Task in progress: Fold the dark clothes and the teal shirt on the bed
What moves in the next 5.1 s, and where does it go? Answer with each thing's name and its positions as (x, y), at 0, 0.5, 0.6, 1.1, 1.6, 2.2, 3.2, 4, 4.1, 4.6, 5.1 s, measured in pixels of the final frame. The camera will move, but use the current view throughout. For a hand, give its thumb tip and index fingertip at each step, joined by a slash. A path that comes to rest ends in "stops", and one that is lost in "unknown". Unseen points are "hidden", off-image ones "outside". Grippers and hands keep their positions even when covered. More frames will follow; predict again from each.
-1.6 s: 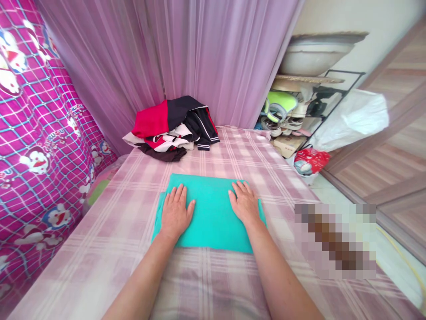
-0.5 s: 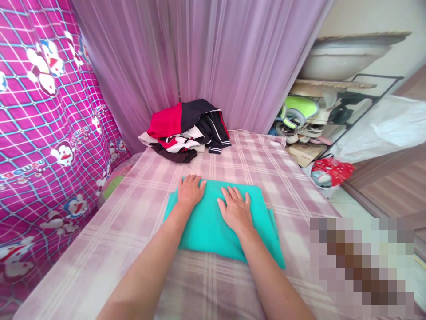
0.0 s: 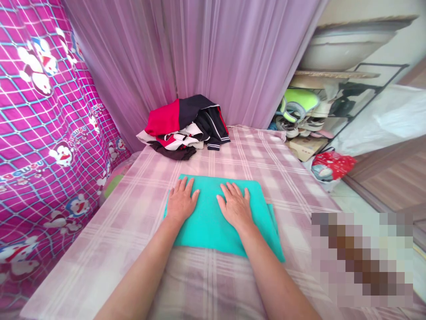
folded teal shirt: (220, 214) (220, 214) (220, 214) (220, 214) (218, 213) (221, 201) (255, 143) stops
red, white and navy zip jacket with blue badge: (174, 116) (174, 116) (174, 116) (174, 116) (174, 116) (174, 116) (174, 116) (174, 116) (175, 114) (178, 115) (176, 154)
left hand: (198, 191)/(192, 179) (194, 196)/(190, 182) (194, 196)/(190, 183) (190, 198)/(187, 185) (175, 204)/(166, 207) (181, 186)/(180, 186) (213, 164)/(215, 162) (168, 131)/(165, 124) (168, 132)/(166, 125) (166, 126)/(166, 126) (197, 178)/(200, 180)

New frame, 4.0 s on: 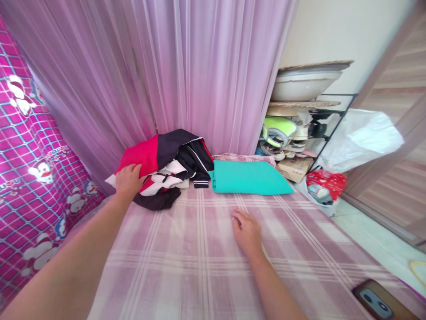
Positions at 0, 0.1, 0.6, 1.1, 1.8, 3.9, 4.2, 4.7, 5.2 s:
red, white and navy zip jacket with blue badge: (153, 153) (153, 153) (156, 154) (149, 214) (170, 240) (169, 284) (167, 277) (180, 258) (184, 250)
left hand: (144, 174)/(140, 166) (144, 175)/(142, 166) (140, 171)/(140, 169) (180, 255)/(185, 253) (155, 234)/(159, 225) (167, 251)/(169, 239) (175, 250)/(168, 245) (156, 169)/(162, 165) (144, 246)/(146, 232)
right hand: (234, 219)/(229, 215) (234, 219)/(229, 215) (235, 218)/(229, 217) (237, 228)/(231, 227) (241, 232)/(239, 239) (280, 281)/(289, 275) (211, 244)/(206, 224) (277, 197)/(269, 194) (280, 241)/(290, 246)

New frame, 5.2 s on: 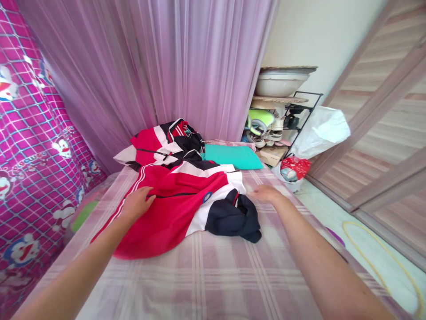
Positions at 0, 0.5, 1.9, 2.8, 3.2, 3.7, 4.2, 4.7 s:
red, white and navy zip jacket with blue badge: (181, 203) (183, 206) (190, 219) (186, 214) (191, 216) (191, 219) (179, 215) (185, 211)
left hand: (154, 195)/(154, 189) (137, 213)/(127, 204) (122, 220)/(123, 224) (131, 208)/(129, 202) (154, 215)/(156, 205) (150, 223)/(146, 208) (130, 225)/(126, 212) (116, 229)/(114, 218)
right hand: (245, 193)/(252, 197) (274, 200)/(271, 199) (251, 186)/(247, 182) unknown

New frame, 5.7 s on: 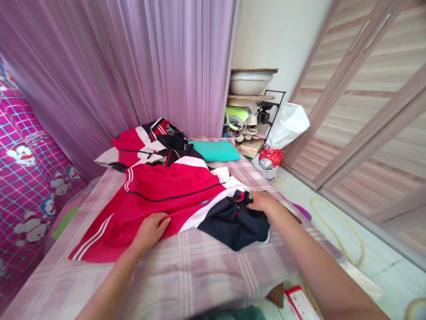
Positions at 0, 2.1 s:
left hand: (171, 219)/(172, 221) (153, 151)/(150, 152)

